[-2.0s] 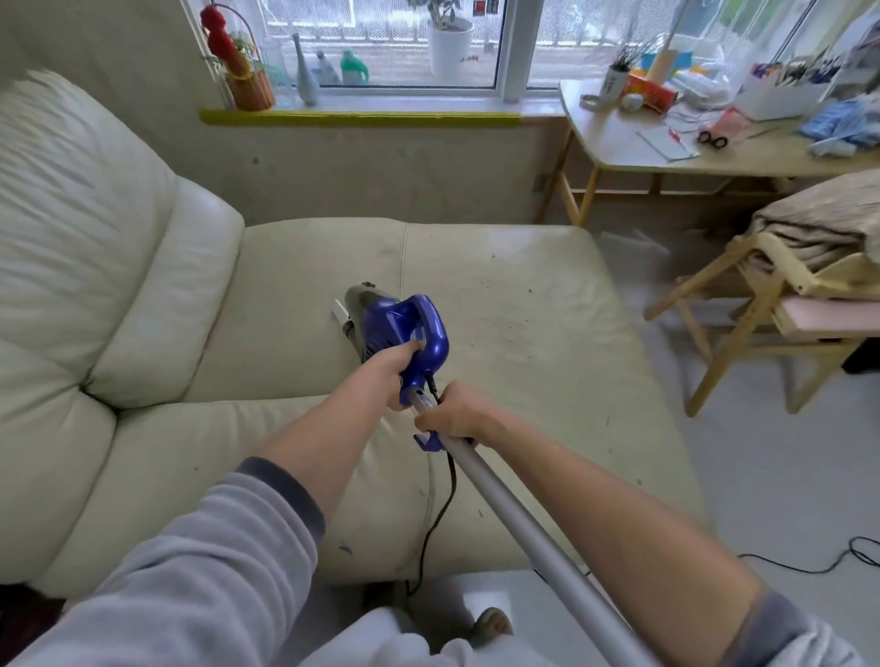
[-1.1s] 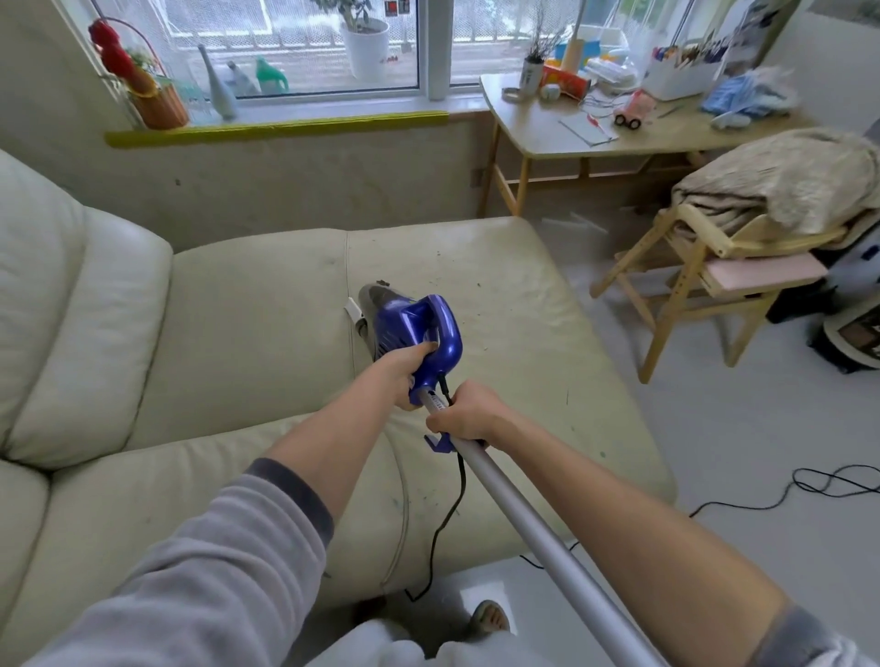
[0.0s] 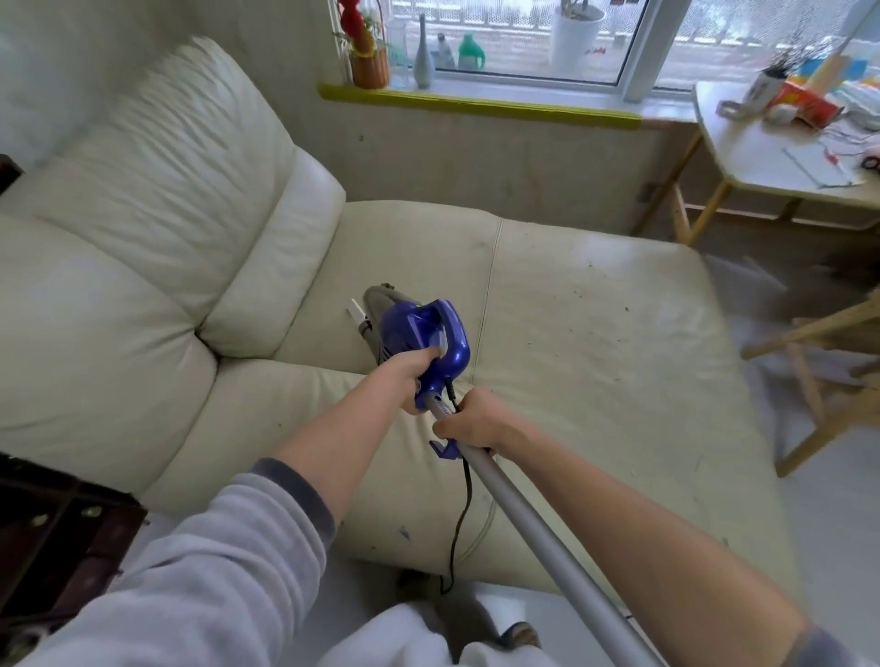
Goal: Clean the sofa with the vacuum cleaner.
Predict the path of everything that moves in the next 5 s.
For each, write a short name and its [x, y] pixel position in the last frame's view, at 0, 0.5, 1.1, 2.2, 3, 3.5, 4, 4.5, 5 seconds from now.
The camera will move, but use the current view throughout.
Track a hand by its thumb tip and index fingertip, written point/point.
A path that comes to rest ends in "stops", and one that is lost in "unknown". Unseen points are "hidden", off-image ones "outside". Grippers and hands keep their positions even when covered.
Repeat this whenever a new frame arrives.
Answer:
blue corded stick vacuum cleaner: [418, 337] [511, 339] [613, 351] [518, 381] [346, 375] [418, 388] [532, 423] [624, 468] [607, 473]
left hand: [449, 357]/[435, 377] [540, 364]/[522, 382] [640, 380]/[616, 392] [545, 408]/[528, 422] [382, 400]/[371, 416] [452, 416]/[432, 428] [567, 456]/[537, 461] [662, 504]/[619, 502] [636, 503]/[595, 500]
right hand: [439, 430]/[453, 430] [521, 442]/[533, 440] [626, 467]/[642, 465] [534, 496]/[544, 491] [357, 481]/[371, 479] [431, 503]/[442, 496] [545, 554]/[553, 545] [632, 614]/[640, 604] [624, 634]/[633, 619]

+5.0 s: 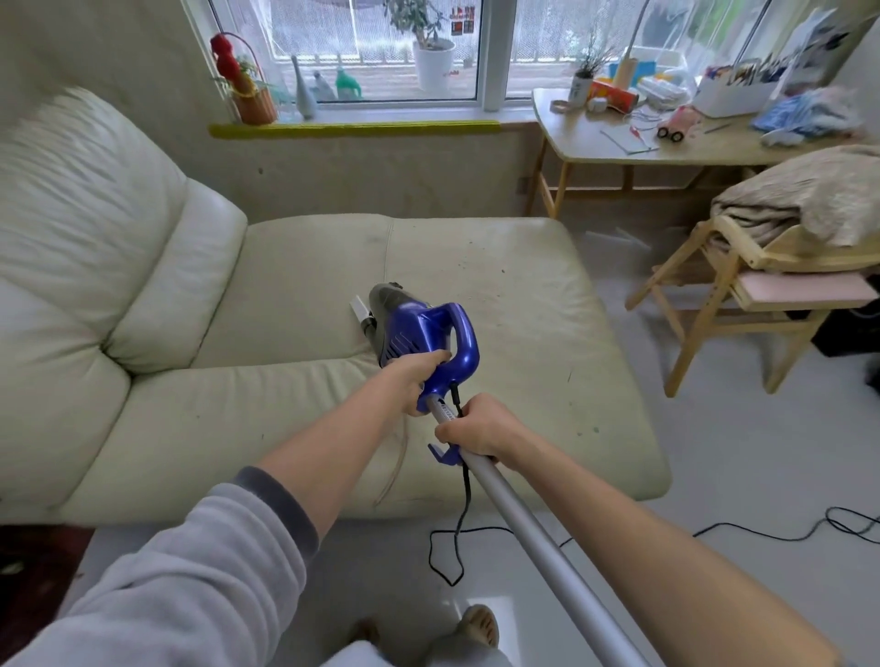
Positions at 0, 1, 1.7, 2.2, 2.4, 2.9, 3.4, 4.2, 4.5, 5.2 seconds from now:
blue corded stick vacuum cleaner: [425, 338] [232, 372] [317, 381] [386, 396] [414, 402] [405, 394] [288, 408] [503, 433] [519, 459] [474, 556]
left hand: [455, 361]/[436, 374] [273, 386]/[264, 408] [358, 399]/[347, 419] [426, 421]/[411, 436] [454, 426]/[436, 440] [440, 418]/[426, 430] [332, 426]/[319, 444] [536, 458]/[526, 469] [541, 470]/[549, 502] [490, 531]/[488, 549]
right hand: [440, 436]/[452, 430] [248, 458]/[265, 453] [330, 479]/[344, 478] [394, 506]/[409, 501] [422, 513]/[439, 508] [417, 509]/[429, 505] [308, 512]/[324, 509] [533, 577]/[544, 572] [586, 613]/[585, 583] outside

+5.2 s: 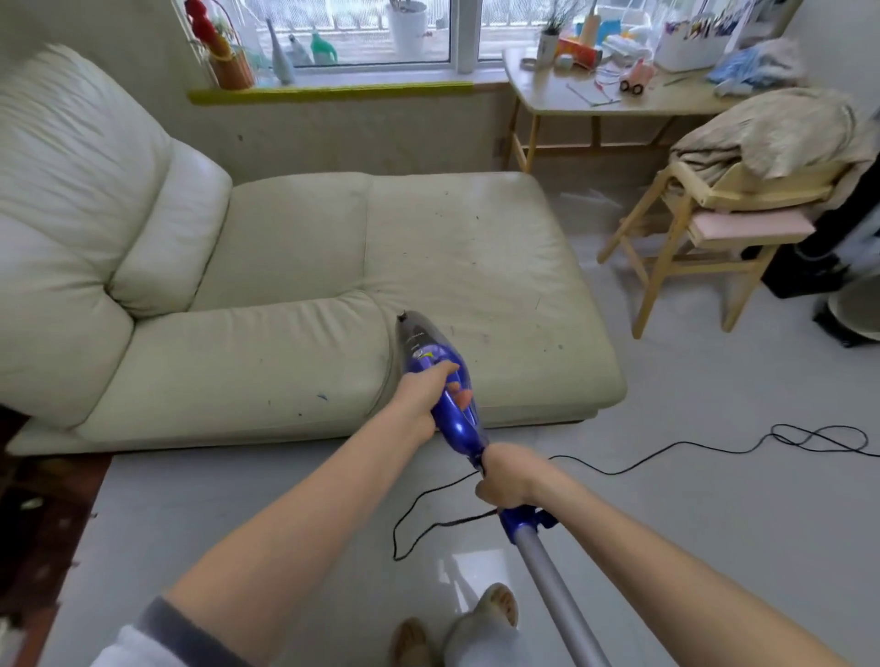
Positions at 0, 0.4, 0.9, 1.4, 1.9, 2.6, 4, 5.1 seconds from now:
blue corded stick vacuum cleaner: [443, 381] [419, 425] [472, 453] [590, 460] [736, 476] [702, 435] [501, 448] [617, 417]
left hand: [457, 368]/[454, 379] [416, 425]/[406, 433] [471, 459]/[466, 459] [600, 431]/[598, 450] [757, 455]/[758, 471] [703, 413]/[699, 428] [488, 445]/[479, 447] [602, 429]/[589, 423]
right hand: [490, 480]/[490, 483] [454, 554]/[466, 515] [528, 571]/[516, 532] [645, 596]/[624, 543] [768, 622]/[760, 574] [738, 562]/[724, 522] [538, 537]/[540, 508] [647, 443]/[632, 469]

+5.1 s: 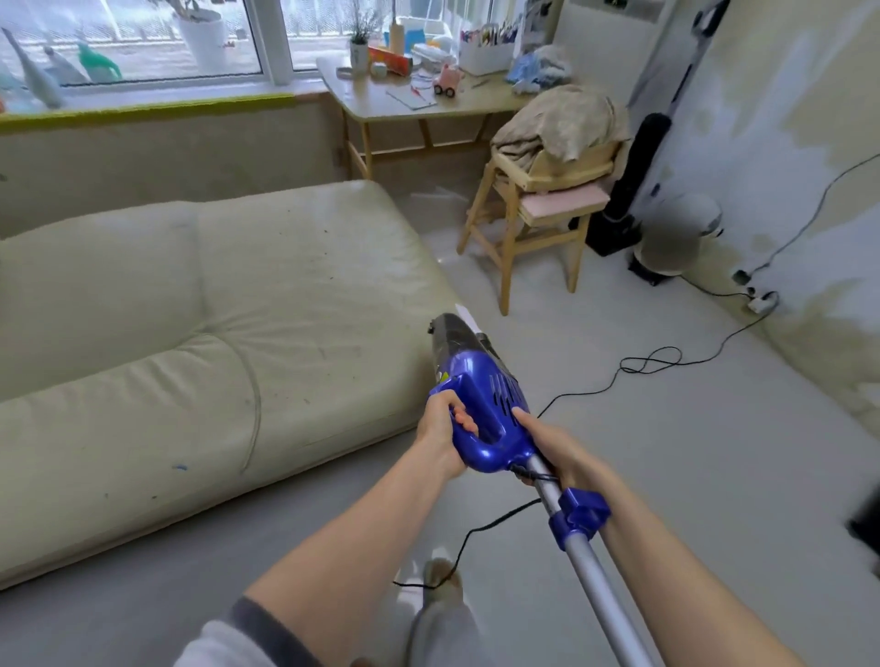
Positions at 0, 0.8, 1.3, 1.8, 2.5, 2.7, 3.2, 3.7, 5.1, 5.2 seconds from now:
blue corded stick vacuum cleaner: [478, 397] [474, 376] [398, 402] [329, 430] [318, 426] [369, 394] [490, 350] [486, 333] [234, 379] [234, 378]
left hand: [468, 413]/[453, 412] [464, 392]/[453, 388] [388, 419]/[373, 418] [319, 450]/[301, 453] [309, 449]/[293, 450] [358, 415]/[346, 412] [476, 365]/[473, 356] [477, 348]/[471, 339] [217, 395]/[200, 394] [218, 395]/[202, 391]
right hand: [509, 413]/[503, 441] [498, 389]/[497, 413] [427, 412]/[425, 435] [362, 434]/[368, 456] [353, 428]/[358, 451] [400, 401]/[403, 424] [513, 365]/[509, 385] [509, 347]/[507, 368] [270, 384]/[281, 405] [270, 383]/[281, 405]

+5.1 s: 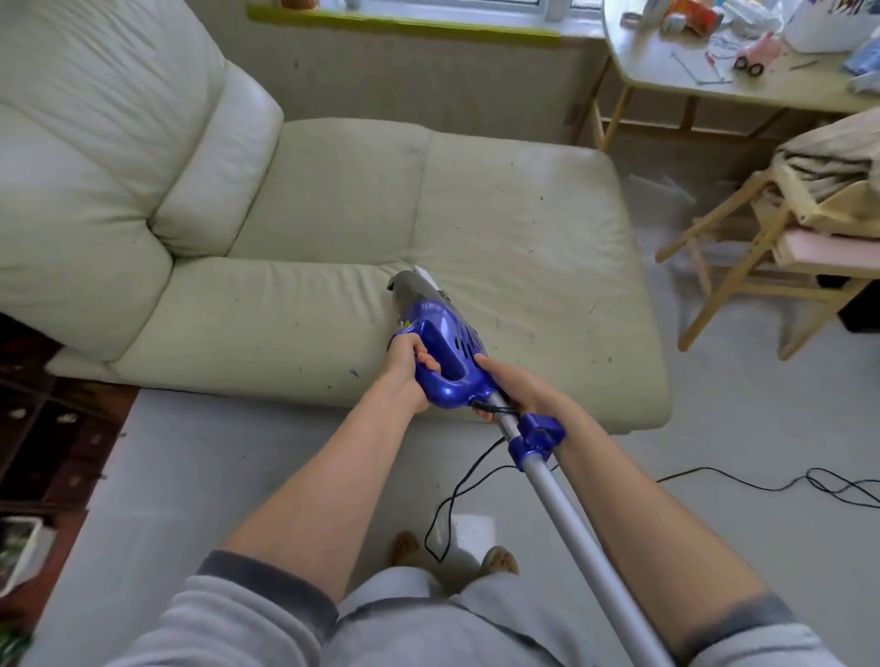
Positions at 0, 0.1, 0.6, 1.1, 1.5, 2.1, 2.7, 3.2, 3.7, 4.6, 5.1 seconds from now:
blue corded stick vacuum cleaner: [444, 345] [445, 344] [550, 342] [681, 340] [736, 342] [684, 334] [576, 314] [494, 305] [437, 311] [479, 319] [535, 319]
left hand: [428, 356]/[419, 352] [429, 356]/[421, 350] [536, 355]/[527, 344] [666, 351]/[665, 339] [728, 349]/[725, 338] [668, 340]/[672, 331] [560, 323]/[559, 313] [480, 315]/[474, 308] [426, 324]/[421, 318] [472, 331]/[470, 321] [527, 327]/[530, 316]
right hand: [469, 360]/[468, 382] [469, 360]/[468, 382] [573, 364]/[565, 386] [699, 365]/[689, 387] [747, 367]/[734, 388] [699, 359]/[684, 377] [597, 335]/[585, 354] [518, 322]/[513, 342] [462, 326]/[462, 346] [506, 335]/[503, 358] [557, 337]/[550, 362]

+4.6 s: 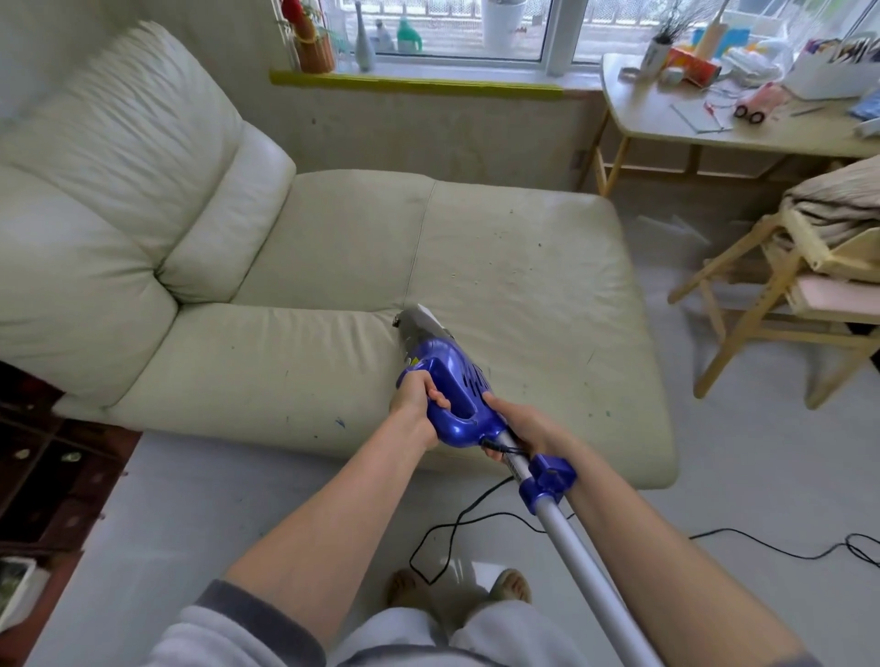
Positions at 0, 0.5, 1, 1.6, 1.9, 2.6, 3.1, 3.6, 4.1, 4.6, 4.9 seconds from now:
blue corded stick vacuum cleaner: [448, 384] [507, 384] [650, 396] [764, 414] [742, 416] [643, 365] [553, 344] [487, 340] [445, 347] [415, 349] [435, 341]
left hand: [439, 396]/[436, 387] [497, 393]/[498, 384] [646, 407]/[643, 394] [765, 421]/[759, 411] [743, 423]/[740, 413] [631, 373]/[630, 362] [537, 353]/[537, 344] [473, 349]/[470, 342] [431, 356]/[432, 345] [401, 362]/[402, 352] [420, 352]/[423, 339]
right hand: [478, 400]/[476, 424] [532, 402]/[526, 428] [669, 422]/[653, 446] [775, 445]/[760, 466] [755, 448]/[739, 465] [660, 390]/[646, 408] [576, 367]/[568, 388] [509, 359]/[503, 381] [470, 362]/[467, 383] [439, 363]/[439, 385] [462, 355]/[460, 378]

